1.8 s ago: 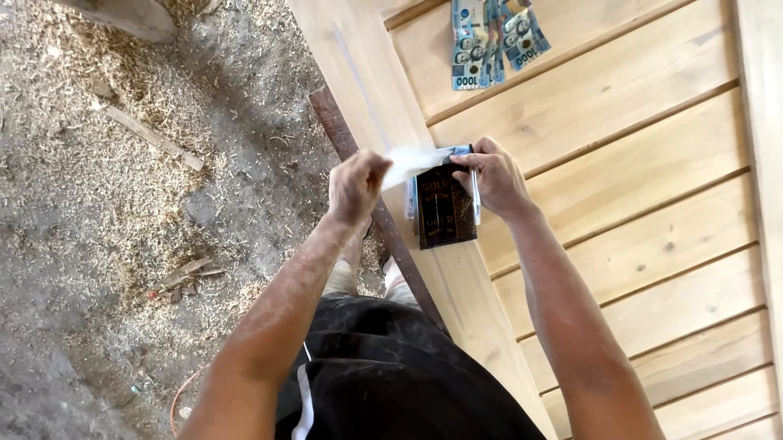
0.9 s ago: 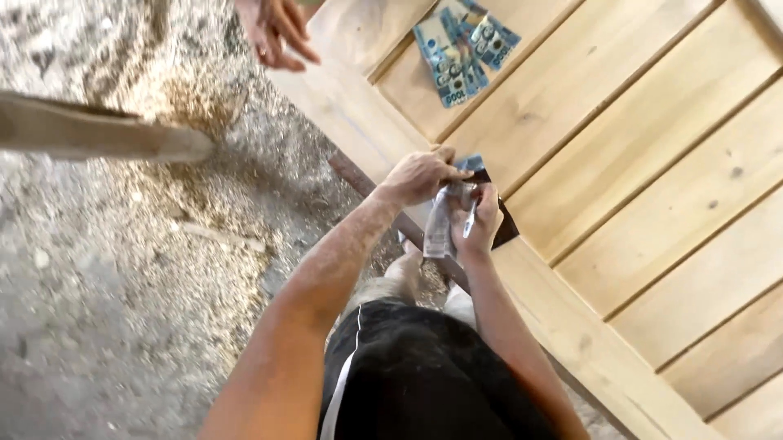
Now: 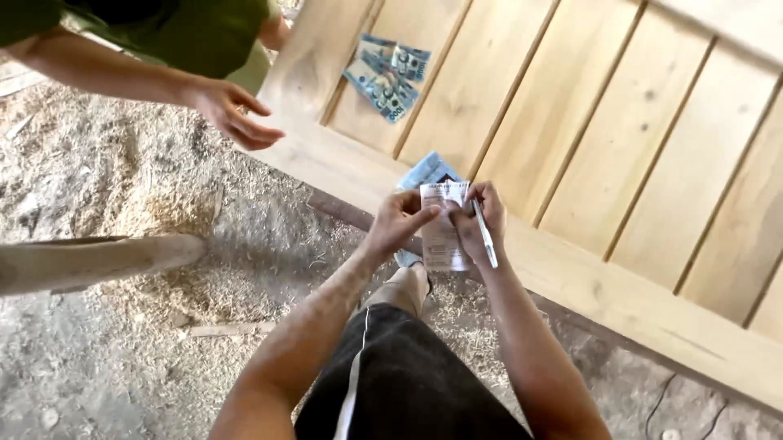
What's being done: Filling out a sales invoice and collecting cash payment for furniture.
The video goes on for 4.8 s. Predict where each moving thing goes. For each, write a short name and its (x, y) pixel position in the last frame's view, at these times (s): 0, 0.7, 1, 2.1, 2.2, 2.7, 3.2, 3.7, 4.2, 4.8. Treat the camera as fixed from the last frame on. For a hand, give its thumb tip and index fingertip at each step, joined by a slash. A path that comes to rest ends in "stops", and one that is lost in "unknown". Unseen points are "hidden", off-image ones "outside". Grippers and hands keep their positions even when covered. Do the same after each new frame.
white invoice sheet: (444, 226) (370, 127) (299, 15) hidden hidden hidden hidden hidden hidden hidden
white ballpoint pen: (485, 232) (457, 116) (491, 148) (492, 175) (501, 159) (508, 189) (518, 208) (540, 260) (522, 231) (463, 122)
blue invoice pad: (431, 177) (431, 177) (431, 177) (434, 167) (444, 145) (482, 152) (504, 165) (529, 208) (517, 184) (486, 141)
dark carbon paper: (464, 209) (464, 209) (464, 209) (451, 193) (455, 172) (477, 187) (486, 195) (509, 231) (504, 207) (460, 171)
blue 1000-peso banknotes: (388, 77) (388, 77) (388, 77) (388, 77) (388, 77) (397, 65) (404, 76) (410, 64) (421, 133) (407, 140)
left hand: (432, 206)/(430, 204) (321, 142)/(334, 140) (370, 171)/(369, 175) (416, 142)/(405, 128) (410, 130)/(402, 127) (384, 85)/(394, 14) (394, 95)/(389, 85) (426, 37)/(423, 45) (440, 103)/(434, 118) (415, 124)/(417, 136)
right hand: (447, 203)/(468, 198) (396, 103)/(410, 100) (465, 122)/(461, 123) (464, 166)/(485, 165) (468, 148)/(485, 148) (495, 174)/(509, 180) (507, 189)/(521, 202) (533, 235)/(543, 251) (517, 206)/(525, 203) (486, 117)/(498, 112)

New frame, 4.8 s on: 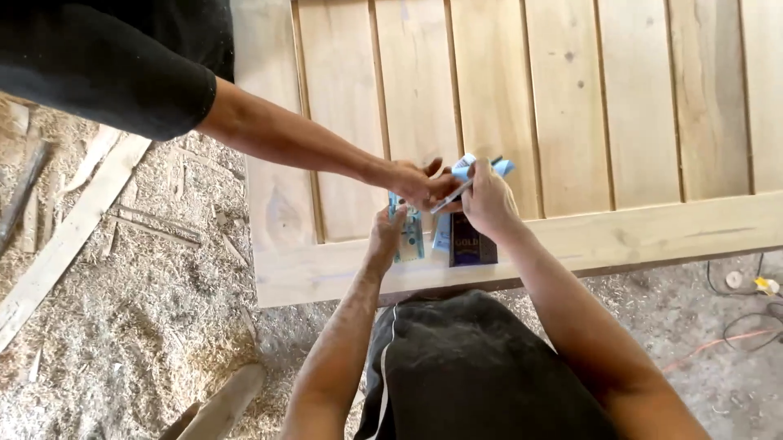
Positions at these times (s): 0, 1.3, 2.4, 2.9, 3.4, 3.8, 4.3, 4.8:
blue invoice pad: (471, 189) (486, 187) (444, 203) (438, 194) (429, 189) (397, 190) (425, 193) (432, 202)
dark carbon paper: (472, 240) (482, 222) (375, 237) (444, 238) (437, 210) (417, 216) (431, 229) (441, 238)
blue 1000-peso banknotes: (407, 229) (367, 213) stops
white receipt slip: (452, 193) (452, 193) hidden hidden (464, 191) (455, 189) (459, 211) (463, 222)
left hand: (404, 209)/(410, 214) (469, 224)/(448, 206) (366, 237)/(367, 232) (429, 234)/(433, 227) (427, 214)/(425, 212) (406, 218)/(396, 216) (434, 212)/(425, 215) (433, 219)/(437, 224)
right hand: (467, 183)/(475, 175) (515, 173)/(502, 166) (448, 189)/(443, 183) (443, 180)/(438, 182) (448, 169)/(442, 176) (479, 176)/(479, 169) (464, 197)/(469, 184) (474, 212)/(481, 209)

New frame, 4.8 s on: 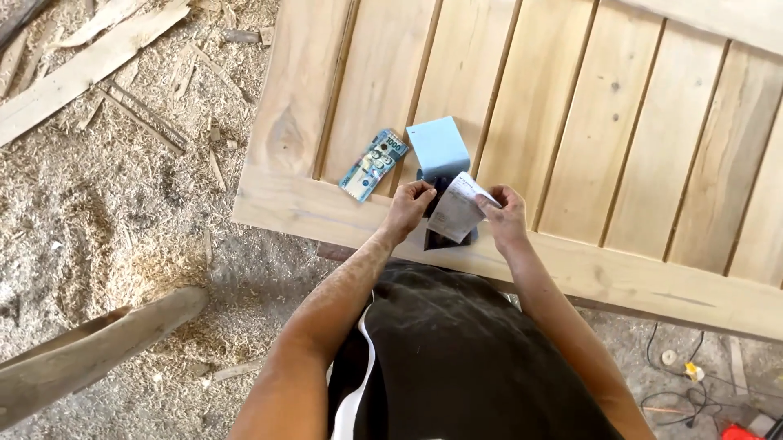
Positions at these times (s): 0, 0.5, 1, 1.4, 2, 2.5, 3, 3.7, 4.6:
blue invoice pad: (442, 171) (444, 177) (448, 180) (445, 174) (447, 177) (457, 177) (449, 171) (376, 220) (333, 253)
dark carbon paper: (439, 208) (453, 236) (450, 233) (442, 230) (431, 227) (434, 226) (428, 233) (353, 277) hidden
blue 1000-peso banknotes: (373, 165) (373, 165) (373, 165) (373, 165) (373, 165) (373, 165) (373, 165) (373, 165) (361, 177)
white receipt slip: (460, 208) (475, 238) (474, 238) (459, 213) (456, 211) (459, 210) (454, 210) (381, 253) (340, 269)
left hand: (436, 190)/(438, 196) (438, 202)/(430, 191) (434, 197)/(432, 185) (437, 190)/(430, 186) (432, 192)/(417, 177) (444, 191)/(439, 179) (435, 187)/(420, 184) (369, 220)/(371, 197) (318, 249)/(319, 234)
right hand: (477, 196)/(484, 197) (475, 222)/(489, 206) (478, 219)/(481, 210) (465, 190)/(469, 182) (464, 195)/(474, 187) (469, 193)/(467, 192) (467, 193)/(457, 185) (372, 218)/(363, 189) (369, 179)/(346, 158)

